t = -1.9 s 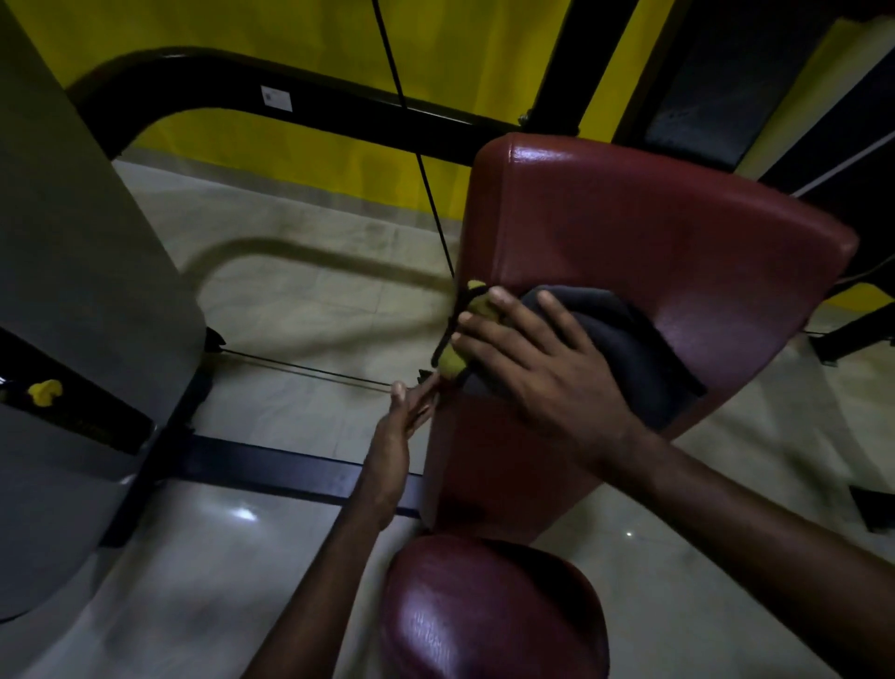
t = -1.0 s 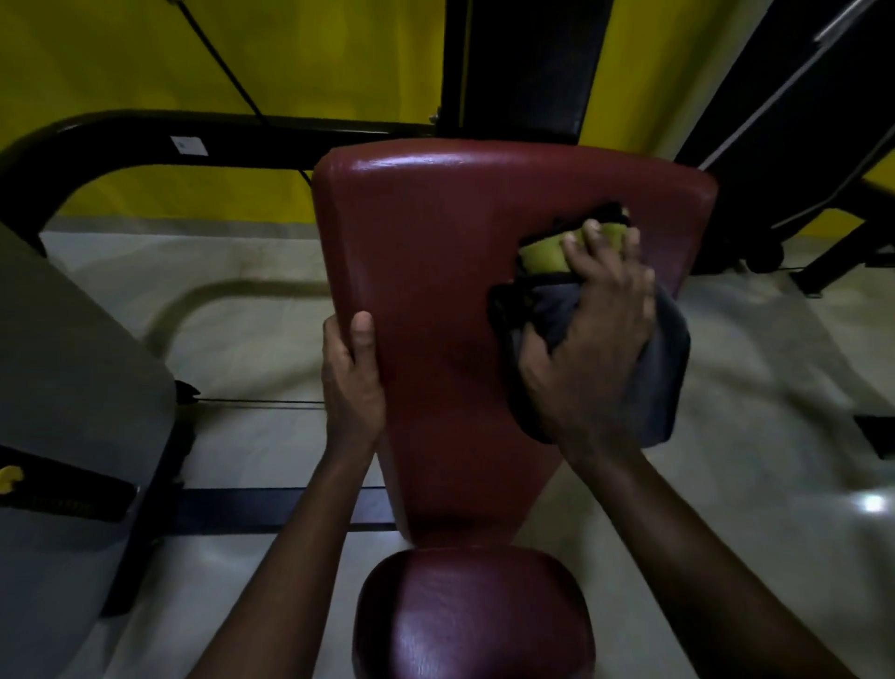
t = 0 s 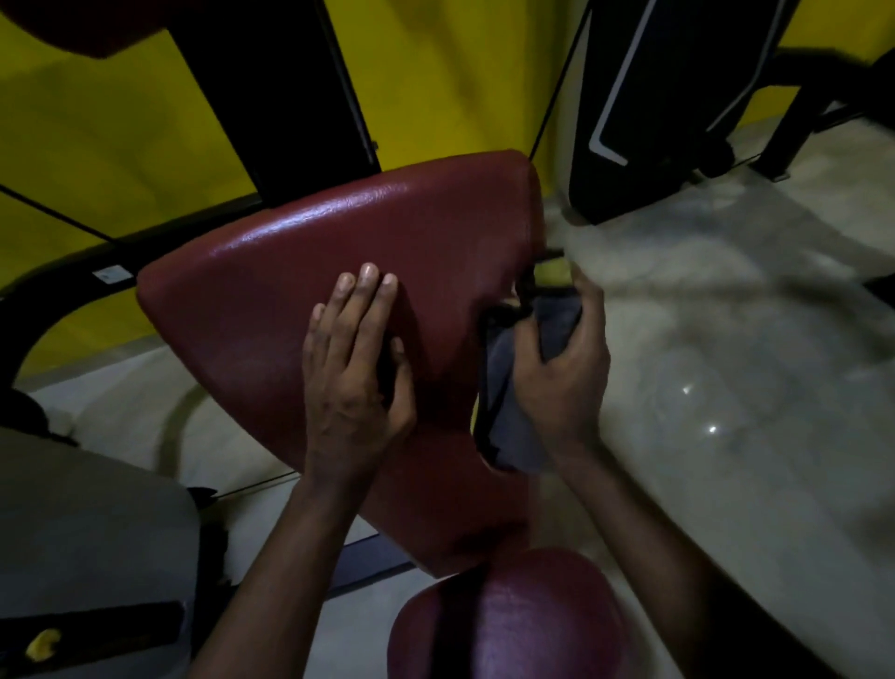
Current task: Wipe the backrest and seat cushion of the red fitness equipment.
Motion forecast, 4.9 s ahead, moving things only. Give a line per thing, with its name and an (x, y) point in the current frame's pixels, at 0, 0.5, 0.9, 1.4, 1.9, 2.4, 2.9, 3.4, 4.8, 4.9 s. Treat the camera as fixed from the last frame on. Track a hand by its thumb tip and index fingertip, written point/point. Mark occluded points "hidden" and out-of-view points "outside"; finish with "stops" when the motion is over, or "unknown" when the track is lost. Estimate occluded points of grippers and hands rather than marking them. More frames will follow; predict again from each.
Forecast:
gray and yellow cleaning cloth: (529, 361) (521, 399) (515, 380) (479, 368) (410, 390) (349, 416) (357, 447) (370, 461) (401, 485) (406, 492)
left hand: (386, 341)/(376, 279) (397, 335)/(383, 275) (345, 403)/(296, 356) (352, 514)/(311, 450) (364, 524)/(305, 478) (395, 551)/(336, 507) (430, 599)/(377, 563) (427, 606)/(425, 593) (417, 617)/(405, 600) (415, 622)/(403, 603)
right hand: (527, 311)/(560, 264) (517, 385)/(560, 326) (459, 394)/(465, 325) (448, 398)/(420, 290) (384, 416)/(317, 357) (309, 430)/(246, 404) (324, 485)/(266, 469) (348, 514)/(307, 491) (384, 541)/(392, 507) (390, 547)/(391, 518)

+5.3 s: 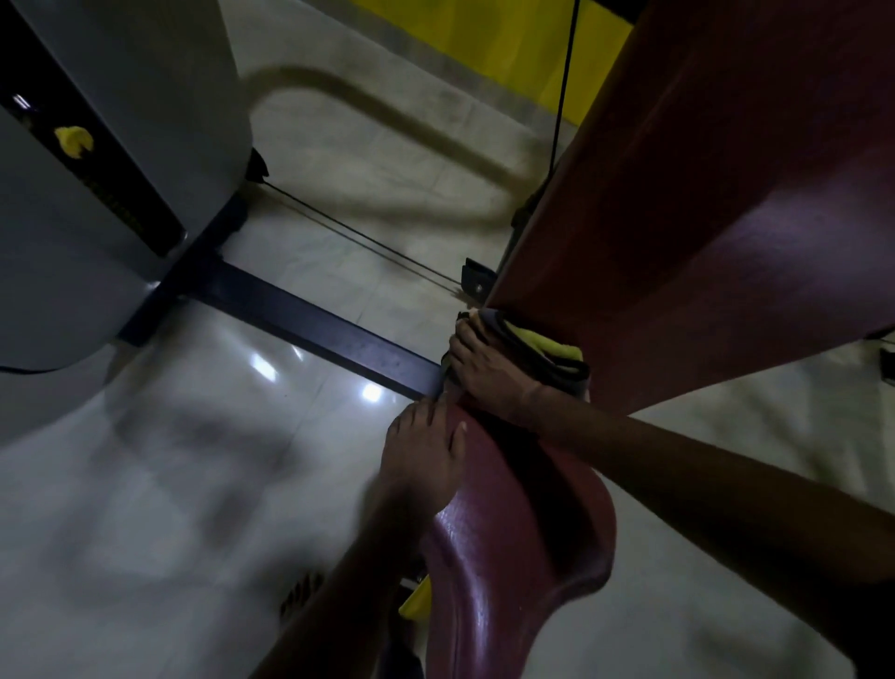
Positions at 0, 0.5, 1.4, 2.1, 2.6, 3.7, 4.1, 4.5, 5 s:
gray and yellow cleaning cloth: (517, 356) (523, 376) (650, 364) (706, 379) (750, 375) (588, 417) (566, 426) (526, 412) (560, 457)
left hand: (455, 421)/(442, 402) (446, 422)/(437, 404) (575, 283)/(536, 242) (680, 314)/(770, 233) (715, 316)/(812, 267) (595, 349)/(686, 305) (561, 343)/(629, 294) (566, 355)/(626, 297) (507, 400)/(565, 336)
right hand: (471, 377)/(483, 362) (473, 387)/(471, 376) (598, 362)/(604, 311) (661, 393)/(745, 325) (823, 360)/(857, 351) (642, 409)/(645, 413) (596, 418)/(614, 427) (502, 419)/(538, 387) (534, 455)/(550, 415)

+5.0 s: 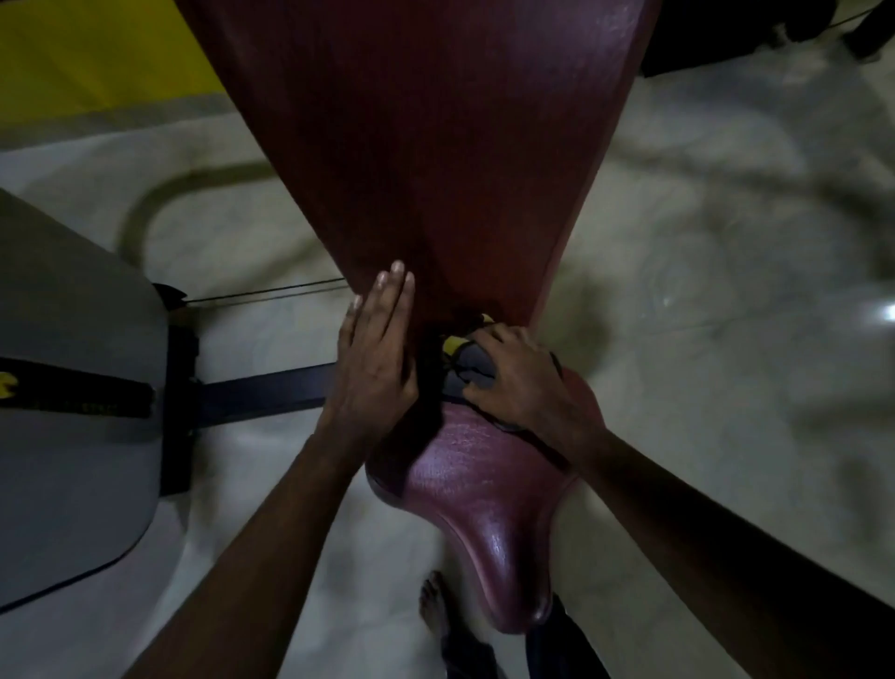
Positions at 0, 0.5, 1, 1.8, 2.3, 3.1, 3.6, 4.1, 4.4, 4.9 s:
gray and yellow cleaning cloth: (496, 374) (516, 436) (499, 414) (440, 434) (420, 480) (424, 447) (529, 426) (561, 429) (548, 406) (565, 432)
left hand: (400, 364)/(398, 284) (385, 439)/(377, 409) (384, 441)/(364, 420) (285, 446)/(354, 441) (268, 435)/(350, 433) (296, 426)/(368, 426) (393, 405)/(380, 395) (401, 407)/(386, 383) (404, 407)/(387, 383) (413, 413)/(379, 394)
right hand: (467, 389)/(472, 344) (519, 413)/(512, 398) (437, 434)/(480, 372) (401, 449)/(402, 410) (396, 522)/(376, 489) (378, 466)/(379, 423) (486, 419)/(488, 384) (531, 422)/(536, 389) (528, 382)/(532, 368) (554, 410)/(583, 386)

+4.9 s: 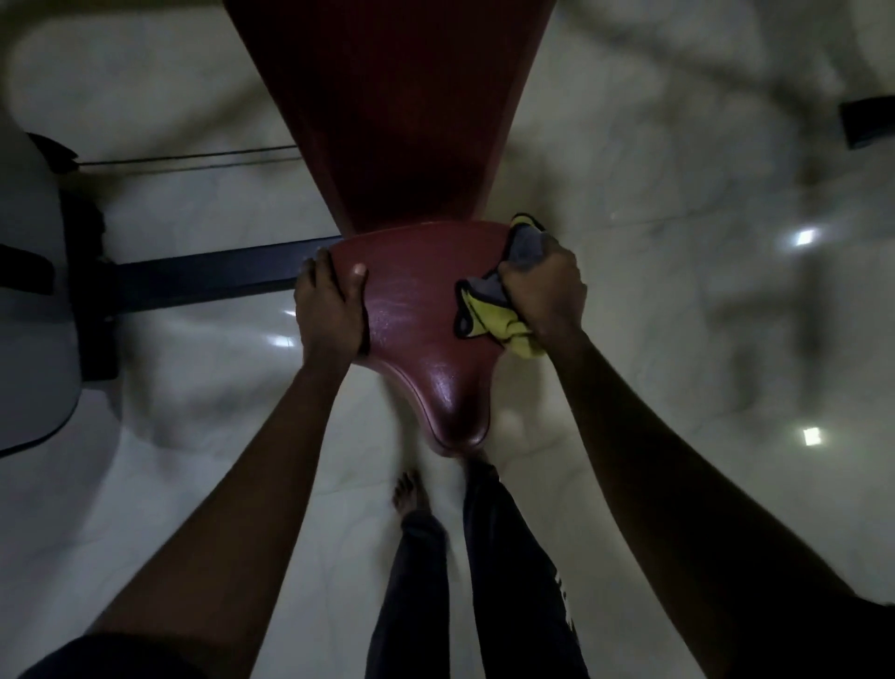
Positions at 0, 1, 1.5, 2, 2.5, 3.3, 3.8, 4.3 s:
gray and yellow cleaning cloth: (512, 290) (477, 409) (473, 430) (440, 398) (414, 374) (355, 333) (360, 327) (473, 301)
left hand: (359, 267)/(322, 251) (355, 325)/(307, 301) (348, 327)/(305, 304) (264, 329)/(313, 317) (218, 335)/(307, 326) (401, 406)/(409, 402) (405, 406)/(411, 399) (408, 399)/(372, 369)
right hand: (503, 265)/(532, 246) (475, 383)/(500, 348) (456, 430)/(454, 382) (403, 436)/(391, 400) (394, 390)/(378, 368) (321, 367)/(318, 350) (323, 351)/(306, 332) (437, 290)/(430, 263)

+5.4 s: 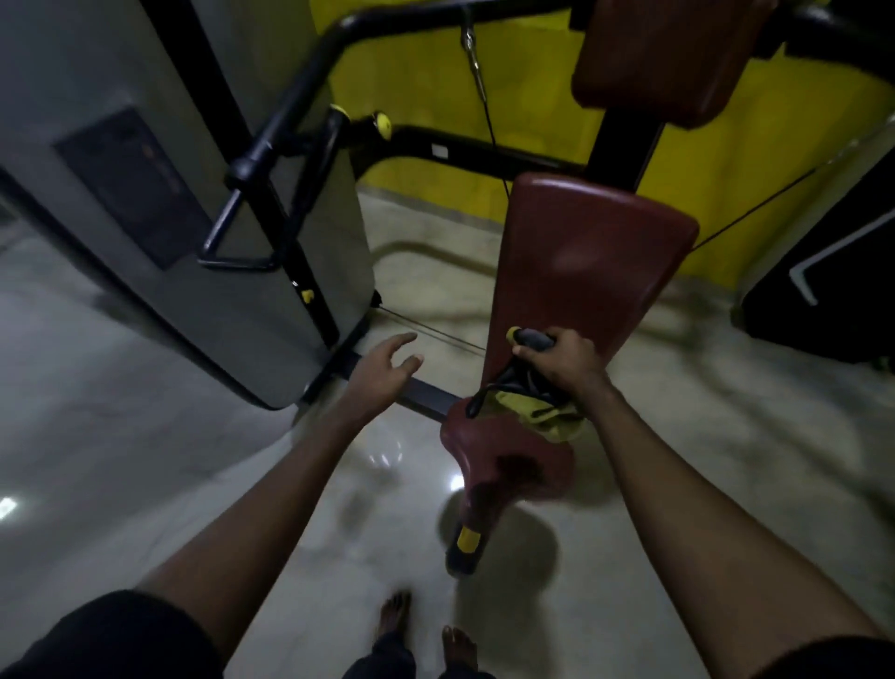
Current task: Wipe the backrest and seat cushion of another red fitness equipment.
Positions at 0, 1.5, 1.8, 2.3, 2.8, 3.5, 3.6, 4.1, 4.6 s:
gray and yellow cleaning cloth: (531, 385) outside outside outside outside outside outside outside outside
left hand: (420, 357)/(415, 335) outside outside outside outside outside outside outside outside
right hand: (513, 346)/(535, 344) outside outside outside outside outside outside outside outside

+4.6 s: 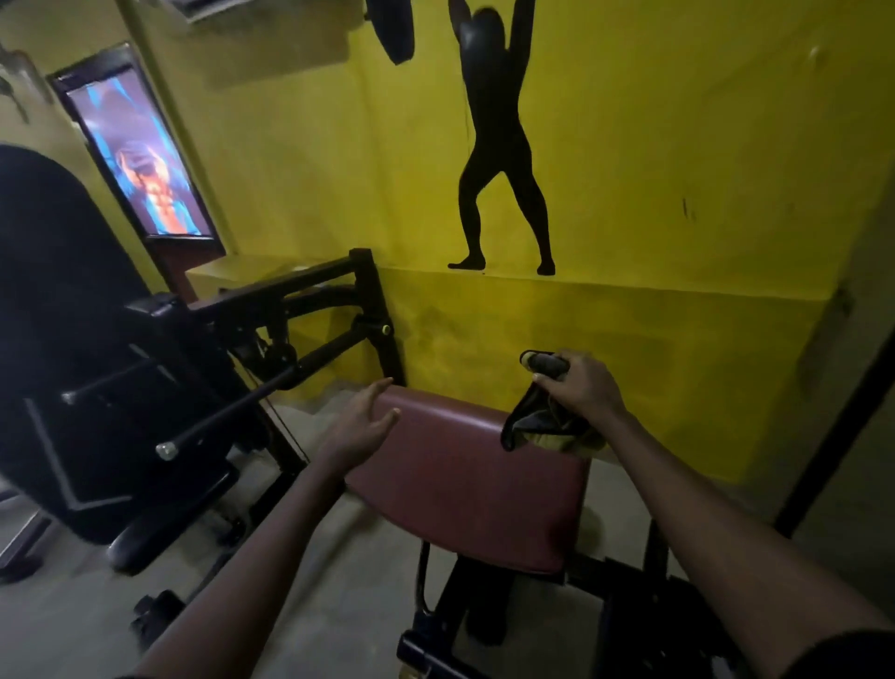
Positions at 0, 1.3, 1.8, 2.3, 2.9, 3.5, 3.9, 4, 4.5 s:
gray and yellow cleaning cloth: (551, 406) (485, 437) (443, 436) (364, 440) (382, 466) (417, 422) (409, 408) (412, 407) (394, 393)
left hand: (398, 408)/(388, 379) (392, 397)/(401, 387) (373, 390)/(386, 383) (369, 352)/(384, 380) (366, 367)/(384, 381) (372, 382)/(385, 382) (374, 392)/(386, 391) (374, 392)/(385, 391) (368, 408)/(380, 410)
right hand: (533, 375)/(552, 369) (466, 423)/(482, 414) (437, 413)/(460, 410) (348, 440)/(354, 420) (384, 452)/(398, 436) (416, 400)/(433, 398) (399, 381)/(415, 388) (403, 379)/(417, 387) (391, 382)/(396, 382)

